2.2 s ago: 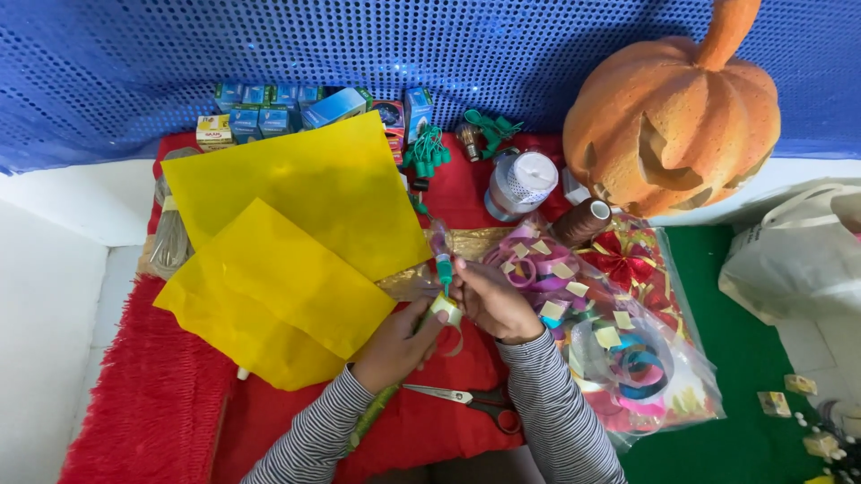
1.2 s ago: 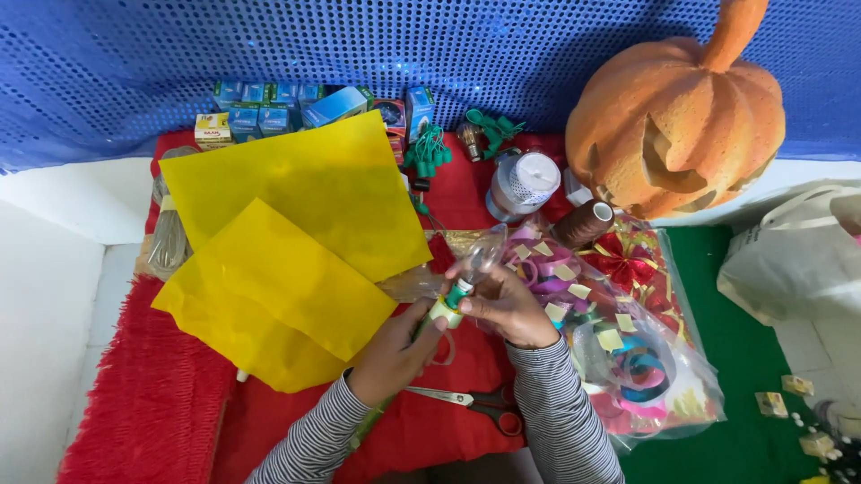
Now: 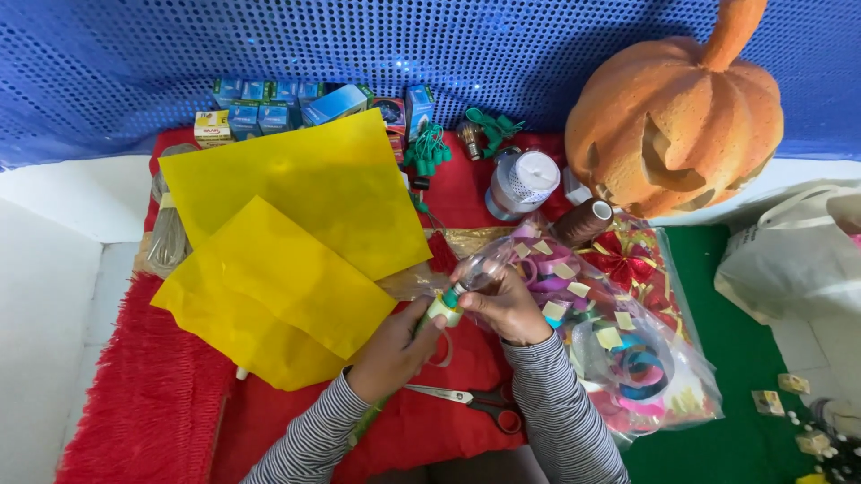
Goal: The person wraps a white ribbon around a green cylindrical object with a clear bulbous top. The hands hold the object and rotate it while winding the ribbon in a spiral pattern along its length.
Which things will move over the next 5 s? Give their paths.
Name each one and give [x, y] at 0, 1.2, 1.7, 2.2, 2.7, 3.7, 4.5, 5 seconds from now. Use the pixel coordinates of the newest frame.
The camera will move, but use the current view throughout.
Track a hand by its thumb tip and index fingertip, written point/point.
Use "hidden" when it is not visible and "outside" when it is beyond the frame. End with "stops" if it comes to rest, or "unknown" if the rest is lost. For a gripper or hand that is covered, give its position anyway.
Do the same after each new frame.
green wrapped stick with clear bulb: [424, 332] [416, 328] [410, 327] [411, 329] [414, 334] [419, 334] [422, 309] [422, 306]
white ribbon: [445, 312] [438, 305] [431, 301] [431, 305] [430, 305] [434, 302] [446, 278] [442, 277]
left hand: [443, 317]/[451, 311] [426, 308]/[443, 315] [401, 286]/[434, 311] [395, 283]/[439, 309] [407, 290]/[444, 286] [408, 290]/[436, 273] [437, 306]/[423, 288] [420, 297]/[431, 291]
right hand: [459, 297]/[453, 282] [457, 292]/[452, 273] [443, 307]/[446, 306] [443, 308]/[450, 312] [438, 305]/[444, 309] [438, 300]/[430, 299] [453, 276]/[448, 274] [448, 276]/[448, 278]

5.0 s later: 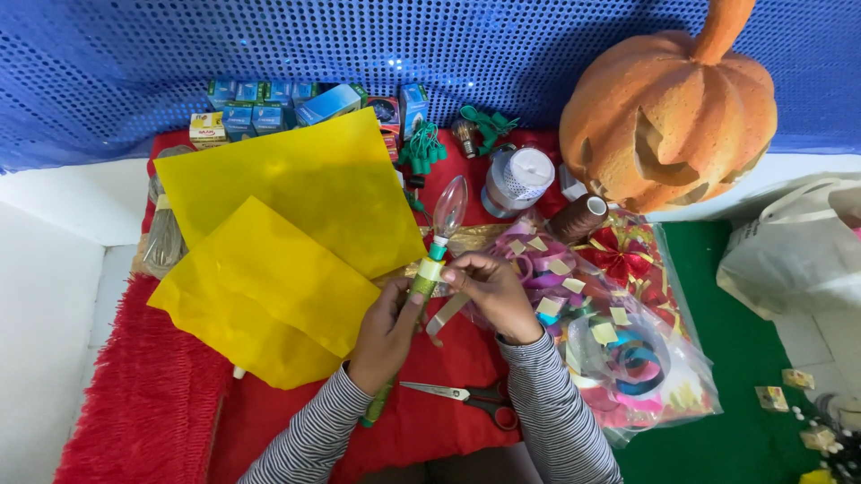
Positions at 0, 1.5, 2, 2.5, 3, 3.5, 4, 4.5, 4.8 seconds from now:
left hand: [414, 294]/[425, 288] [405, 284]/[419, 284] [405, 282]/[423, 288] [407, 285]/[426, 288] [412, 290]/[434, 280] [402, 276]/[432, 307] [408, 281]/[431, 285] [408, 282]/[433, 309] [409, 283]/[436, 310]
right hand: [441, 273]/[441, 275] [451, 267]/[455, 240] [454, 264]/[461, 241] [449, 268]/[453, 246] [444, 271]/[447, 255] [431, 276]/[433, 264] [436, 276]/[436, 270] [441, 283]/[439, 285] [442, 285]/[439, 286]

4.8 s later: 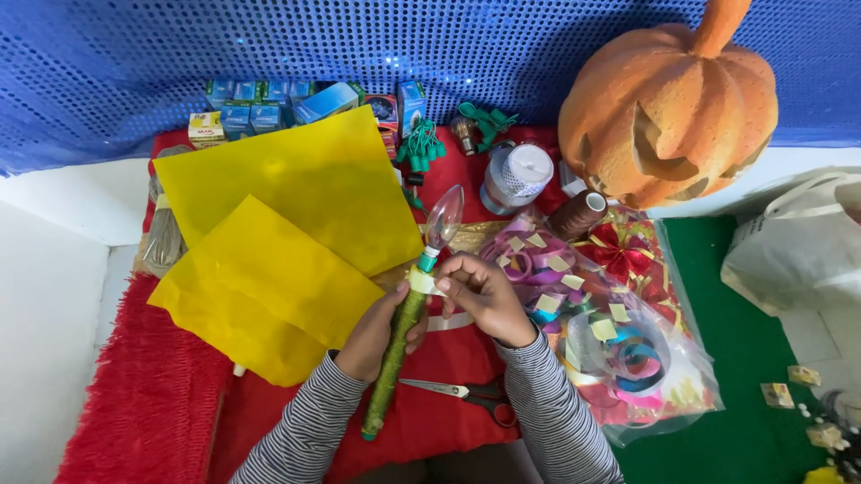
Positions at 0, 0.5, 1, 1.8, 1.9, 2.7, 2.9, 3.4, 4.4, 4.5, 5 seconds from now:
left hand: [406, 280]/[434, 307] [406, 288]/[434, 305] [418, 296]/[429, 279] [408, 290]/[432, 286] [409, 289]/[432, 286] [404, 280]/[426, 309] [409, 285]/[426, 315] [386, 278]/[436, 296] [417, 304]/[439, 286] [418, 305]/[440, 287] [411, 305]/[432, 282]

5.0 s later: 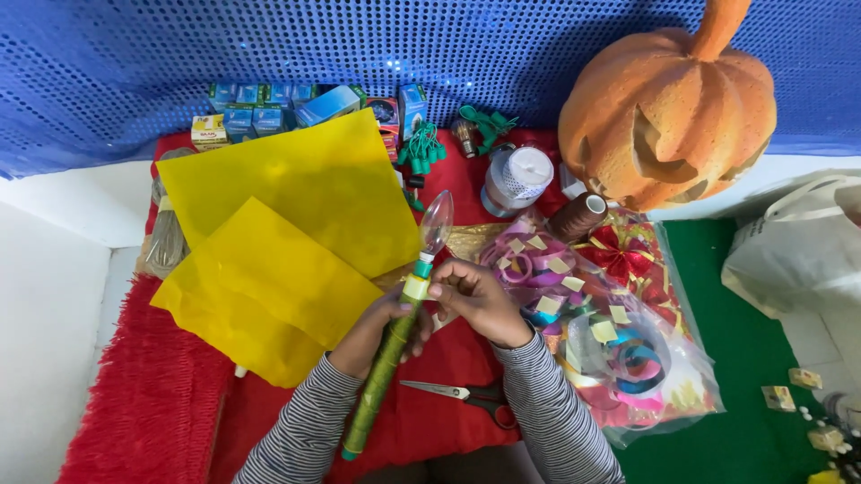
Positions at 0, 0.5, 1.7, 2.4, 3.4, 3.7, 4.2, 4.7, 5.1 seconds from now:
left hand: [412, 306]/[432, 284] [414, 297]/[427, 291] [407, 287]/[439, 288] [415, 286]/[438, 301] [409, 278]/[430, 304] [407, 275]/[430, 308] [404, 274]/[433, 304] [409, 280]/[439, 294] [411, 282]/[436, 295]

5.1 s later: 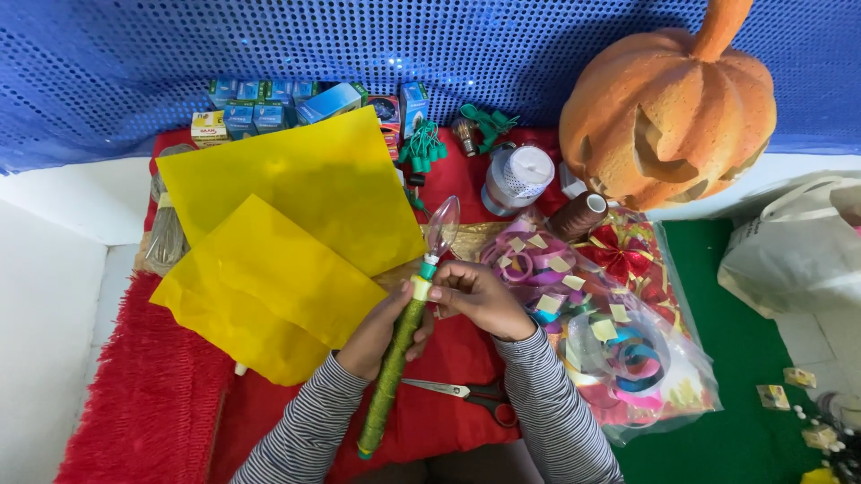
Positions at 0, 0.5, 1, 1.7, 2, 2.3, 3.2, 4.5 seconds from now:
white ribbon: [422, 289] [423, 289] [421, 288] [420, 286] [415, 288] [416, 287] [416, 292] [421, 271]
left hand: [412, 280]/[437, 293] [411, 278]/[430, 292] [406, 274]/[430, 295] [404, 275]/[424, 302] [397, 273]/[423, 284] [398, 276]/[422, 280] [391, 277]/[434, 296] [418, 281]/[434, 289]
right hand: [428, 288]/[430, 291] [424, 289]/[427, 294] [428, 290]/[431, 294] [429, 289]/[429, 294] [423, 290]/[429, 296] [425, 289]/[431, 298] [423, 295]/[426, 298] [429, 274]/[428, 270]

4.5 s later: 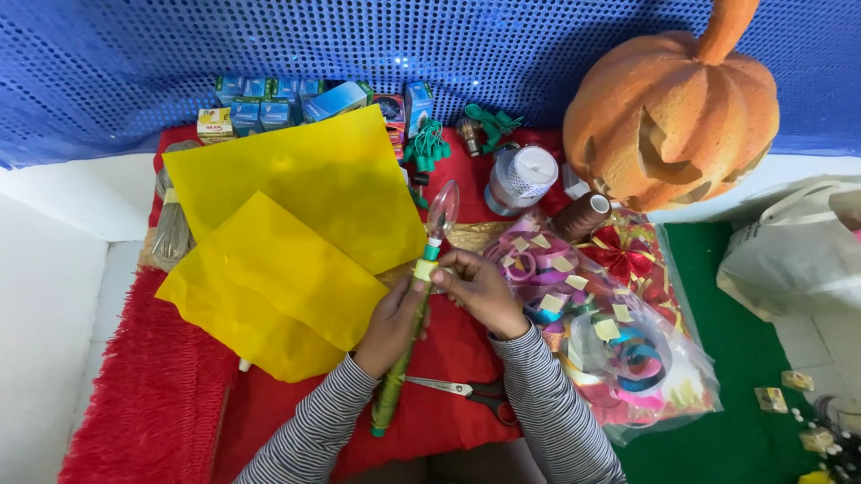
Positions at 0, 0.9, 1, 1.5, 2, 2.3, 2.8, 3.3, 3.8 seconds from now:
left hand: [422, 280]/[437, 288] [406, 273]/[428, 299] [407, 272]/[428, 300] [403, 274]/[430, 303] [437, 295]/[436, 307] [426, 286]/[431, 270] [424, 277]/[432, 289] [407, 275]/[432, 294] [421, 281]/[426, 277]

